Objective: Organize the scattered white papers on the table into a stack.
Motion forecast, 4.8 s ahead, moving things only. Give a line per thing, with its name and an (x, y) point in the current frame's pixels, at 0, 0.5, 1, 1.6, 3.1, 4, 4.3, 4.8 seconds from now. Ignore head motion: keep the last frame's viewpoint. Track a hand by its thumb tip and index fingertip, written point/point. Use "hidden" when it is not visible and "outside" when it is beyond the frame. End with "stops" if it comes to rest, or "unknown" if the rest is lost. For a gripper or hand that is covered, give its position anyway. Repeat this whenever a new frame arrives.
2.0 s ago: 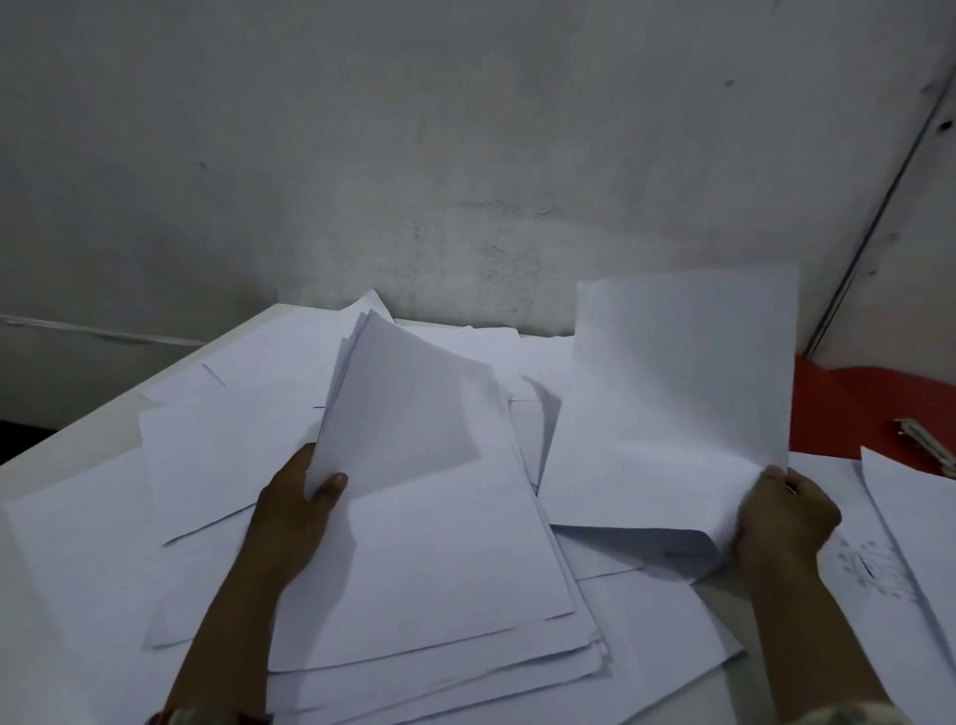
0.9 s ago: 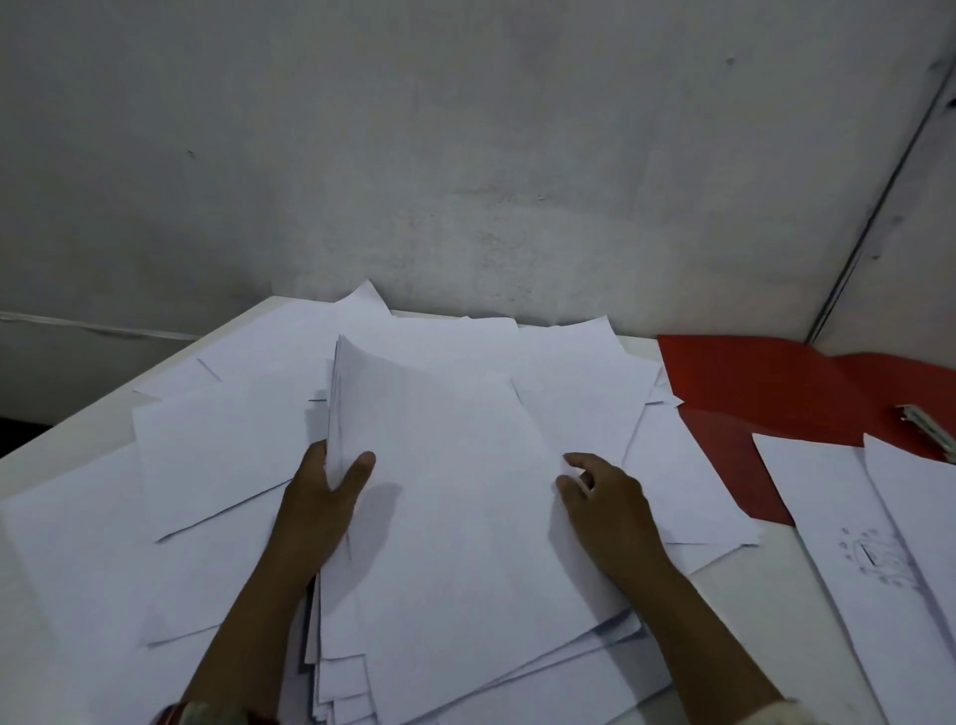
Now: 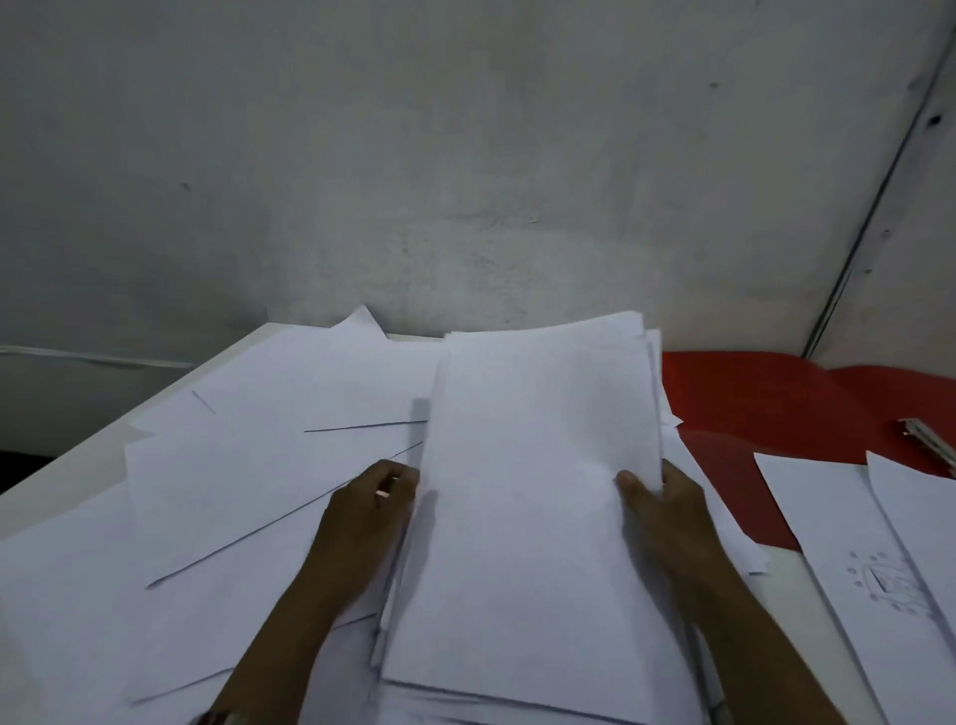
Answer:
stack of white papers: (541, 516) (580, 500) (569, 499) (594, 534) (553, 535) (554, 602) (544, 589) (528, 534)
white paper sheet: (381, 386) (381, 386) (443, 365) (572, 470) hidden hidden hidden hidden
white paper sheet: (254, 478) (254, 478) (254, 478) (254, 478) (276, 444) (493, 517) (516, 520) (526, 511)
left hand: (412, 470)/(415, 489) (428, 437)/(419, 420) (393, 434)/(393, 420) (531, 453)/(533, 413) (299, 488)/(293, 493) (584, 509)/(590, 469) (603, 511)/(610, 497) (430, 468)/(380, 440)
right hand: (626, 468)/(624, 457) (668, 479)/(668, 464) (660, 480)/(664, 468) (661, 473)/(670, 449) (636, 494)/(633, 483) (634, 458)/(630, 468) (622, 469)/(624, 470) (625, 488)/(616, 470)

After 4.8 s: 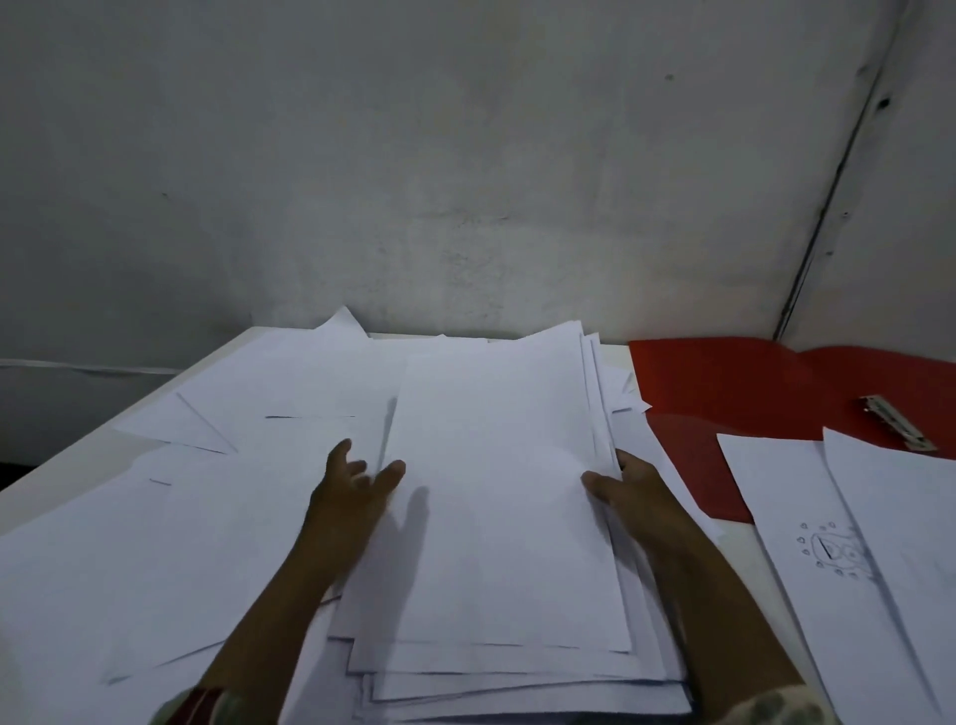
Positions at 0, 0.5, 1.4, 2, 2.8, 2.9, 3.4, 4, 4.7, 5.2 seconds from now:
stack of white papers: (496, 516) (477, 527) (406, 521) (405, 519) (407, 579) (410, 566) (400, 543) (402, 531) (360, 527) (357, 554)
white paper sheet: hidden hidden (544, 423) (594, 388) (415, 496) (408, 513) hidden hidden hidden hidden
white paper sheet: hidden hidden hidden hidden hidden hidden (527, 460) (529, 444) (630, 406) (474, 474)
left hand: (398, 455)/(353, 432) (407, 501)/(397, 479) (317, 503)/(302, 462) (314, 501)/(300, 470) (294, 483)/(297, 472) (307, 477)/(300, 468) (332, 502)/(304, 466) (327, 498)/(302, 457) (285, 496)/(266, 457) (299, 493)/(287, 469)
right hand: (585, 468)/(580, 452) (544, 479)/(550, 456) (540, 455)/(600, 435) (638, 459)/(643, 430) (534, 504)/(525, 472) (514, 509)/(516, 469) (538, 482)/(574, 452) (588, 446)/(583, 441) (695, 483)/(697, 476) (575, 462)/(578, 449)

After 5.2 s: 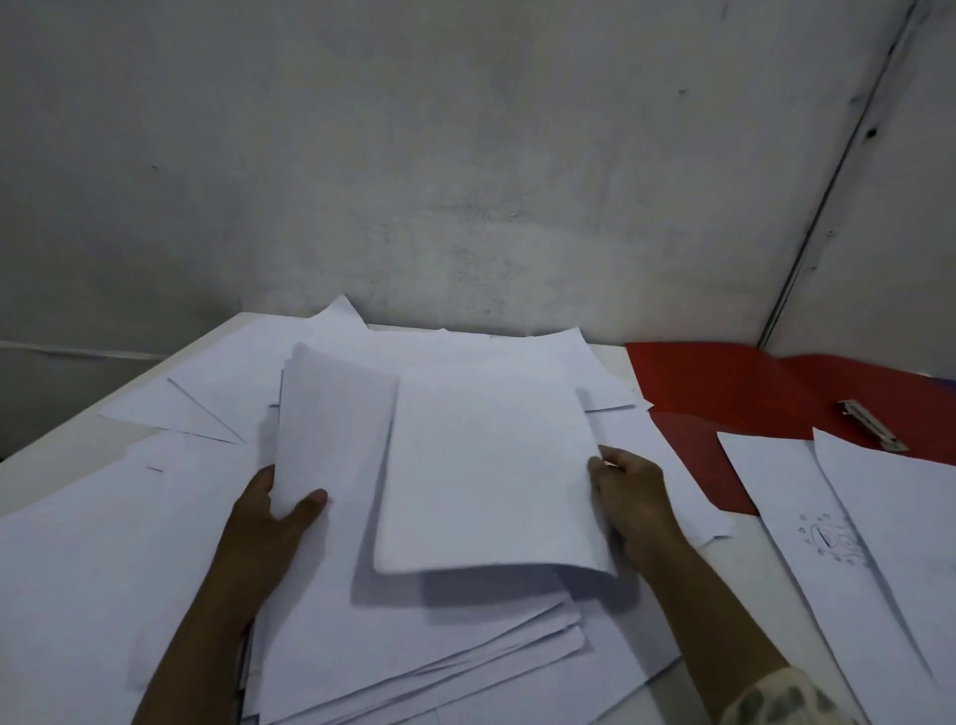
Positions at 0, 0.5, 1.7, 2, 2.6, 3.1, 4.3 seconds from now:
stack of white papers: (381, 546) (409, 544) (424, 528) (418, 535) (401, 557) (436, 544) (470, 504)
white paper sheet: (493, 466) (402, 522) hidden hidden hidden hidden hidden
white paper sheet: (575, 369) (575, 369) (621, 397) (577, 394) (490, 514) (434, 521) hidden
left hand: (322, 483)/(305, 459) (330, 474)/(313, 454) (339, 483)/(320, 452) (339, 484)/(317, 454) (325, 475)/(321, 459) (362, 481)/(334, 452) (325, 465)/(319, 447)
right hand: (596, 456)/(594, 444) (503, 476)/(507, 468) (646, 409)/(672, 404) (609, 424)/(638, 416) (573, 461)/(584, 425) (515, 456)/(519, 422) (535, 452)/(534, 430)

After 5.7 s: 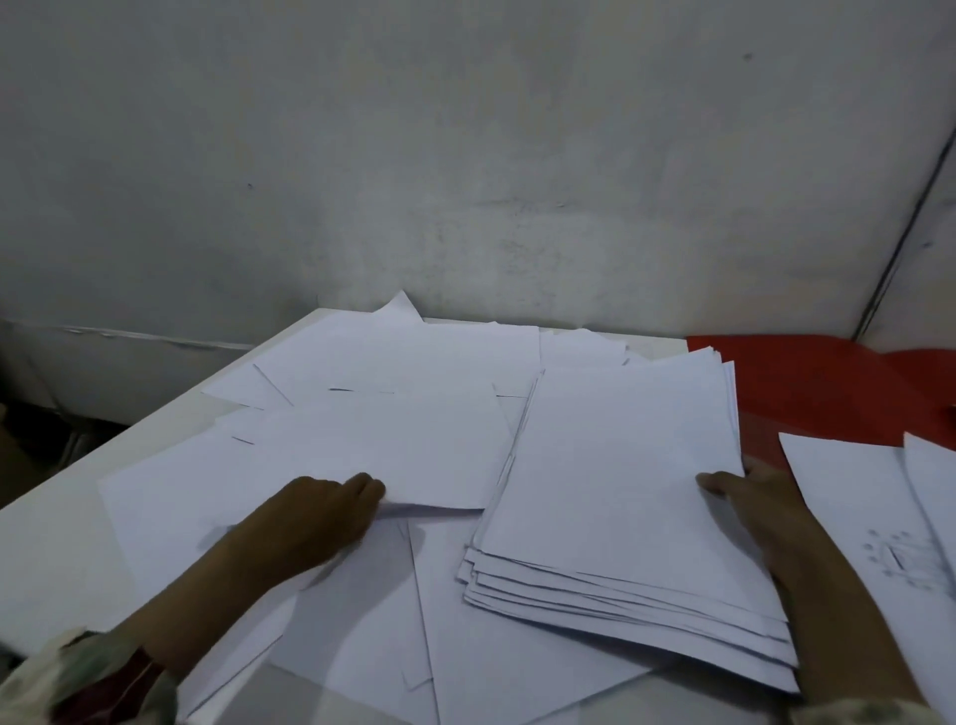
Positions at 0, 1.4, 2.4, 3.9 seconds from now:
stack of white papers: (627, 501) (580, 524) (590, 474) (613, 529)
white paper sheet: (381, 448) (577, 497) hidden hidden
white paper sheet: (433, 356) (433, 356) (440, 358) (537, 440)
left hand: (355, 511)/(351, 513) (562, 431)/(573, 446) (457, 403)/(451, 402) (596, 389)/(585, 415)
right hand: (699, 477)/(700, 463) (641, 472)/(638, 458) (669, 455)/(671, 435) (656, 463)/(645, 452)

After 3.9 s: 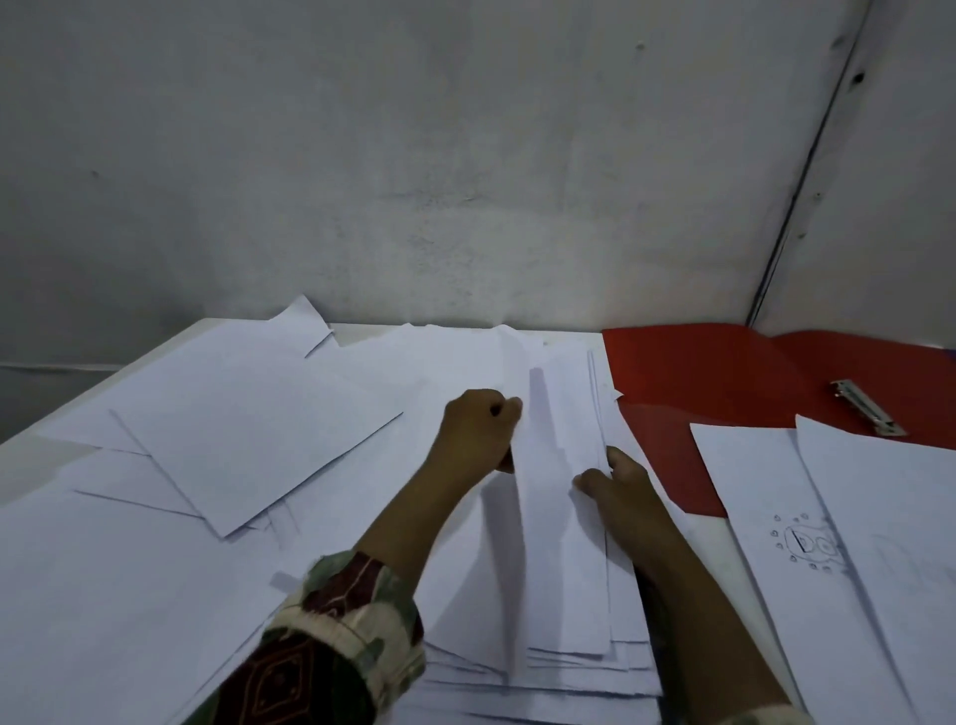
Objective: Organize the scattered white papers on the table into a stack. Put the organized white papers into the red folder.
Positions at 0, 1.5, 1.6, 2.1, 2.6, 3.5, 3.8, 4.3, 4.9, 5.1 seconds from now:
stack of white papers: (538, 546) (498, 508) (496, 510) (498, 551) (507, 567) (485, 321) (476, 359) (471, 358) (476, 351) (454, 359)
white paper sheet: (254, 426) (295, 404) (371, 413) (457, 436) (472, 503) hidden hidden hidden hidden hidden
left hand: (511, 398)/(501, 427) (321, 420)/(315, 368) (338, 421)/(317, 361) (402, 506)/(424, 506) (441, 576)/(461, 570) (360, 342)/(355, 305) (368, 343)/(338, 281) (323, 275)/(291, 201) (328, 338)/(319, 286) (319, 302)/(188, 140)
right hand: (577, 470)/(565, 459) (585, 469)/(581, 449) (585, 469)/(579, 451) (588, 470)/(579, 457) (574, 442)/(577, 439) (591, 304)/(602, 275) (590, 273)/(625, 240) (607, 263)/(657, 193) (573, 325)/(612, 260) (578, 282)/(760, 95)

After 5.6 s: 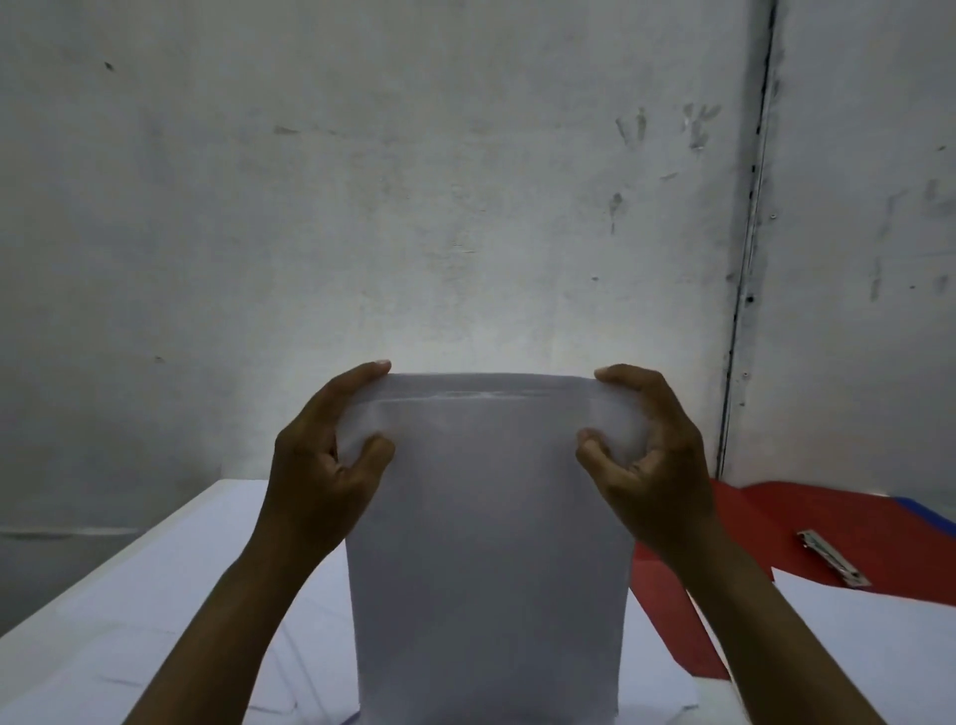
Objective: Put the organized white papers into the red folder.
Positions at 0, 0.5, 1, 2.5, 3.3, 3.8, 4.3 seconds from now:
stack of white papers: (490, 546) (486, 545) (481, 550) (485, 550) (482, 558) (494, 553) (499, 571)
left hand: (388, 428)/(387, 359) (428, 492)/(380, 479) (415, 512)/(377, 486) (402, 407)/(402, 360) (399, 484)/(373, 490) (408, 441)/(374, 452) (420, 483)/(383, 485)
right hand: (586, 426)/(590, 366) (587, 412)/(629, 357) (552, 450)/(636, 366) (567, 421)/(619, 343) (551, 474)/(581, 456) (573, 459)/(606, 434) (585, 498)/(605, 470)

